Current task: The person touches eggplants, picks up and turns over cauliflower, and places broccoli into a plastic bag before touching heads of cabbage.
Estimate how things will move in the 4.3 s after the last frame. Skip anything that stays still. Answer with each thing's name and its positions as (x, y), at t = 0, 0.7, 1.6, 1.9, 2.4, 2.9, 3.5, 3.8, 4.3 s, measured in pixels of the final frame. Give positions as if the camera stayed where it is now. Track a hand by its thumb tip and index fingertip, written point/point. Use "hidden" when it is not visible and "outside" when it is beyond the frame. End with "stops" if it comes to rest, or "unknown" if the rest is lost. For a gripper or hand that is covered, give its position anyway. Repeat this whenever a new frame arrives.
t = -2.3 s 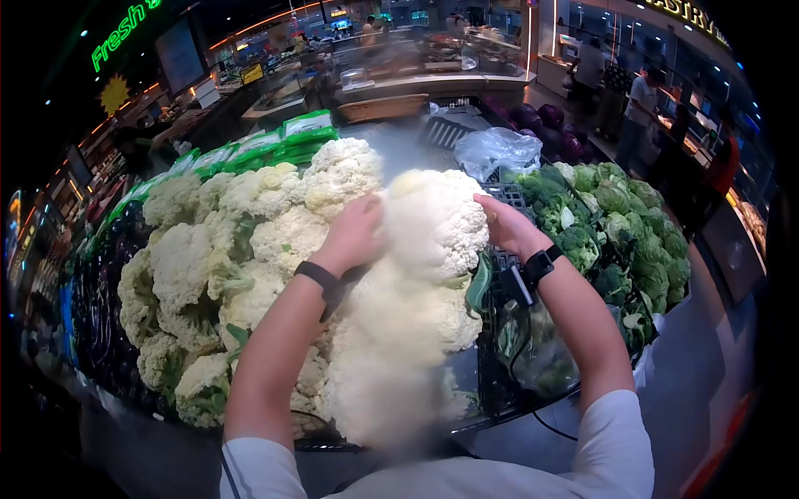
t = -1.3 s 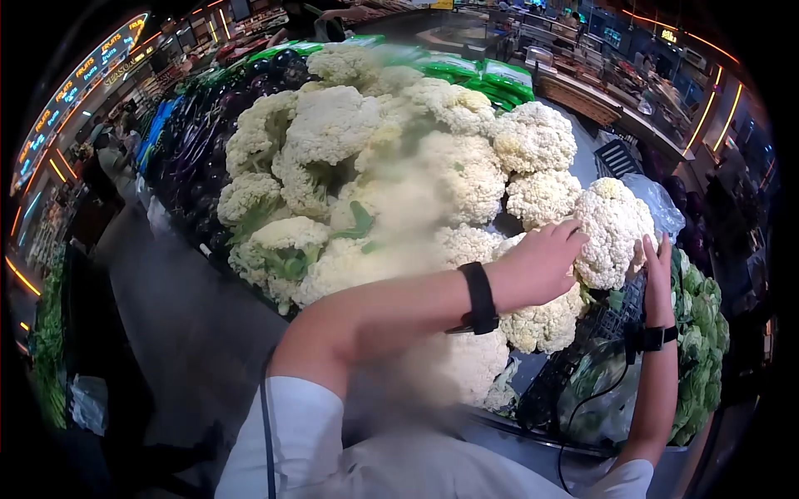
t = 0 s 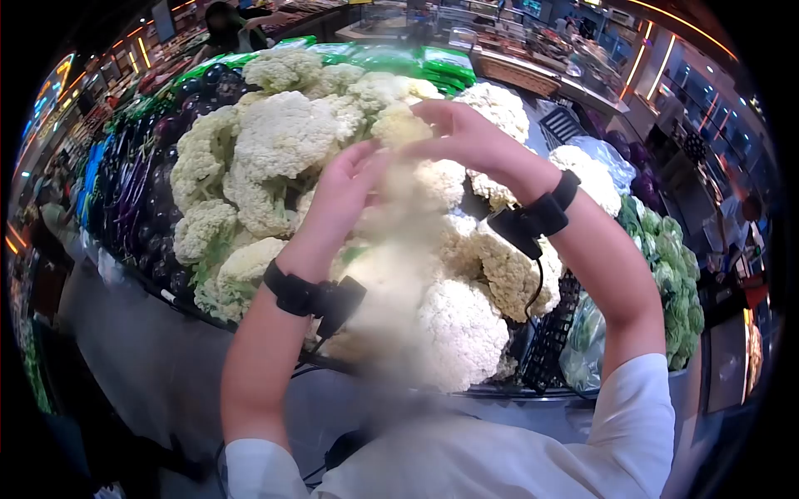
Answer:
small yellowish cauliflower piece: (399, 128) (479, 189) (459, 211) stops
cream cauliflower head with pale green stalks: (250, 274) (250, 274) (250, 274) (250, 274) (250, 274) (255, 271) (243, 260) (251, 270) (255, 276)
left hand: (388, 155)/(386, 146) (473, 219)/(471, 194) (463, 252)/(458, 207) (448, 260)/(445, 214) (216, 262)/(212, 255) (227, 271)/(227, 265) (251, 302)/(212, 270) (262, 311)/(224, 283) (239, 316)/(226, 298)
right hand: (403, 156)/(409, 113) (496, 208)/(498, 184) (486, 243)/(475, 205) (475, 242)/(460, 202) (361, 262)/(350, 241) (272, 262)/(287, 251) (266, 262)/(256, 227) (270, 273)/(262, 235) (271, 271)/(261, 245)

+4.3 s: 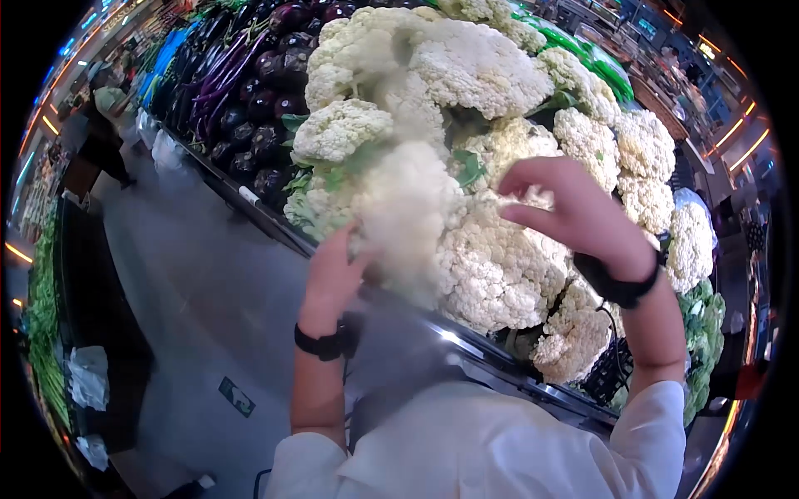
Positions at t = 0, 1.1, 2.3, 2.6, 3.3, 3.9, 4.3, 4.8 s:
white cauliflower head with dark green leaves: (342, 132) (342, 132) (342, 132) (342, 132) (336, 160) (328, 154) stops
left hand: (371, 248)/(353, 221) (419, 291)/(414, 276) (253, 236)/(255, 219) (286, 155)/(282, 140) (300, 155)/(304, 151) (308, 136)/(309, 124) (312, 149)/(305, 132) (319, 163)/(302, 123)
right hand: (509, 224)/(501, 188) (642, 481)/(650, 460) (394, 312)/(392, 264) (417, 82)/(417, 82) (347, 150)/(378, 123) (330, 167)/(355, 119) (320, 159)/(352, 113) (331, 161)/(356, 105)

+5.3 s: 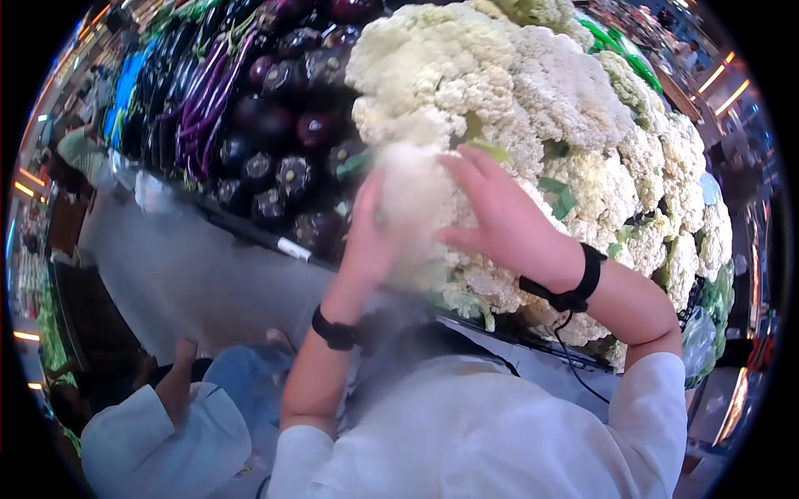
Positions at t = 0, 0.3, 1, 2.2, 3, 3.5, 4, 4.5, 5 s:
pinkish white cauliflower head: (635, 328) (635, 328) (635, 328) (635, 328) (645, 334) (656, 342) (664, 341) stops
left hand: (407, 222)/(376, 172) (404, 236)/(368, 173) (462, 272)/(439, 210) (620, 376)/(633, 349) (630, 366)/(616, 325) (639, 374)/(625, 347) (634, 371)/(638, 342) (580, 361)/(574, 364) (587, 344)/(572, 359)
right hand: (446, 231)/(446, 157) (437, 249)/(457, 154) (592, 365)/(610, 337) (656, 361)/(662, 349) (654, 345)/(665, 320) (669, 340)/(681, 311) (668, 362)/(691, 338) (641, 358)/(648, 337) (652, 348)/(646, 351)

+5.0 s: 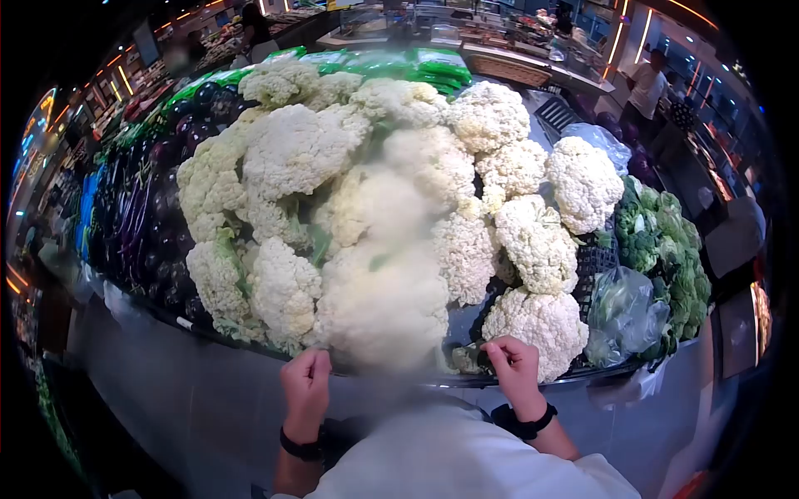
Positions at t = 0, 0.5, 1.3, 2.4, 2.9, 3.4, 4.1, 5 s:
white cauliflower head with dark green leaves: (220, 282) (220, 282) (213, 293) (474, 335) (483, 323) (484, 322) (481, 314) (474, 328)
left hand: (324, 351)/(322, 369) (251, 332)/(252, 328) (183, 301)/(192, 288) (468, 350)/(443, 314) (471, 334)/(445, 298) (493, 373)/(495, 331) (495, 373)/(486, 325) (513, 364)/(519, 324)
right hand: (488, 346)/(484, 351) (423, 347)/(416, 346) (214, 323)/(222, 282) (497, 374)/(504, 346) (505, 361)/(509, 331) (510, 356)/(510, 332) (494, 382)/(505, 338) (561, 355)/(580, 314)

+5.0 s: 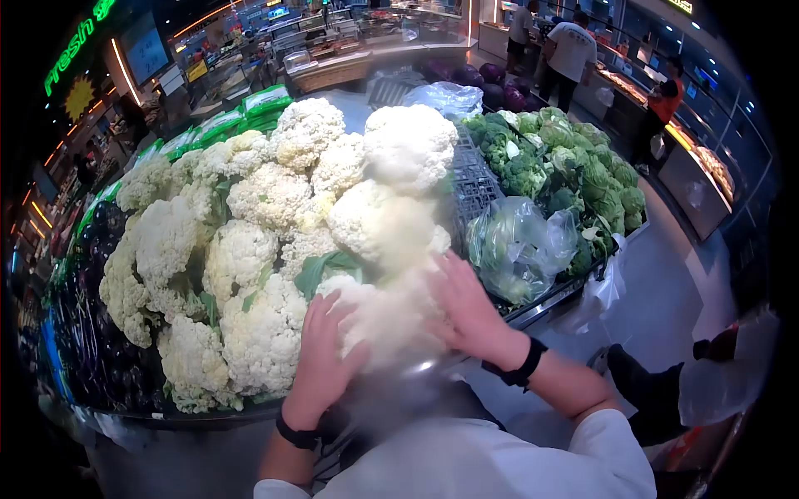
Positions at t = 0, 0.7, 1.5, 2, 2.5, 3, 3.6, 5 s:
white cauliflower head with a long leaf: (409, 148) (406, 132) (409, 141) stops
left hand: (367, 347)/(353, 308) (431, 144)/(382, 118) (543, 345)/(536, 333) (587, 382)/(582, 366) (604, 334)/(598, 324) (585, 262)/(579, 257) (529, 270)/(530, 256) (532, 294)/(511, 247)
right hand: (424, 319)/(421, 272) (413, 124)/(424, 103) (747, 334)/(745, 332) unknown

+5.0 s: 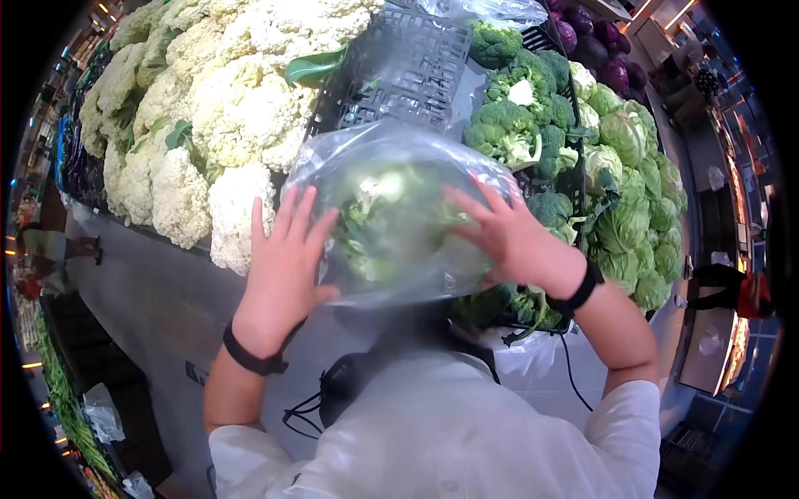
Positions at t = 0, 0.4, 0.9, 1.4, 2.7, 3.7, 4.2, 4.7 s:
clear plastic bag of green trimmings: (399, 215) (407, 241) (418, 230) (389, 194) (398, 197) stops
dark green broccoli head: (479, 306) hidden hidden hidden (541, 273) (505, 274) (600, 285) (600, 285)
left hand: (329, 292)/(333, 215) (337, 344)/(334, 267) (362, 351)/(379, 281) (371, 225)/(347, 188) (503, 311)/(480, 271) (461, 301)/(446, 263) (492, 301)/(479, 278) (531, 230)/(516, 200)
right hand: (489, 274)/(457, 220) (532, 309)/(530, 306) (480, 293)/(484, 242) (369, 213)/(366, 165) (525, 307)/(536, 252) (485, 300)/(482, 237) (575, 254)/(579, 234) (535, 193)/(542, 202)

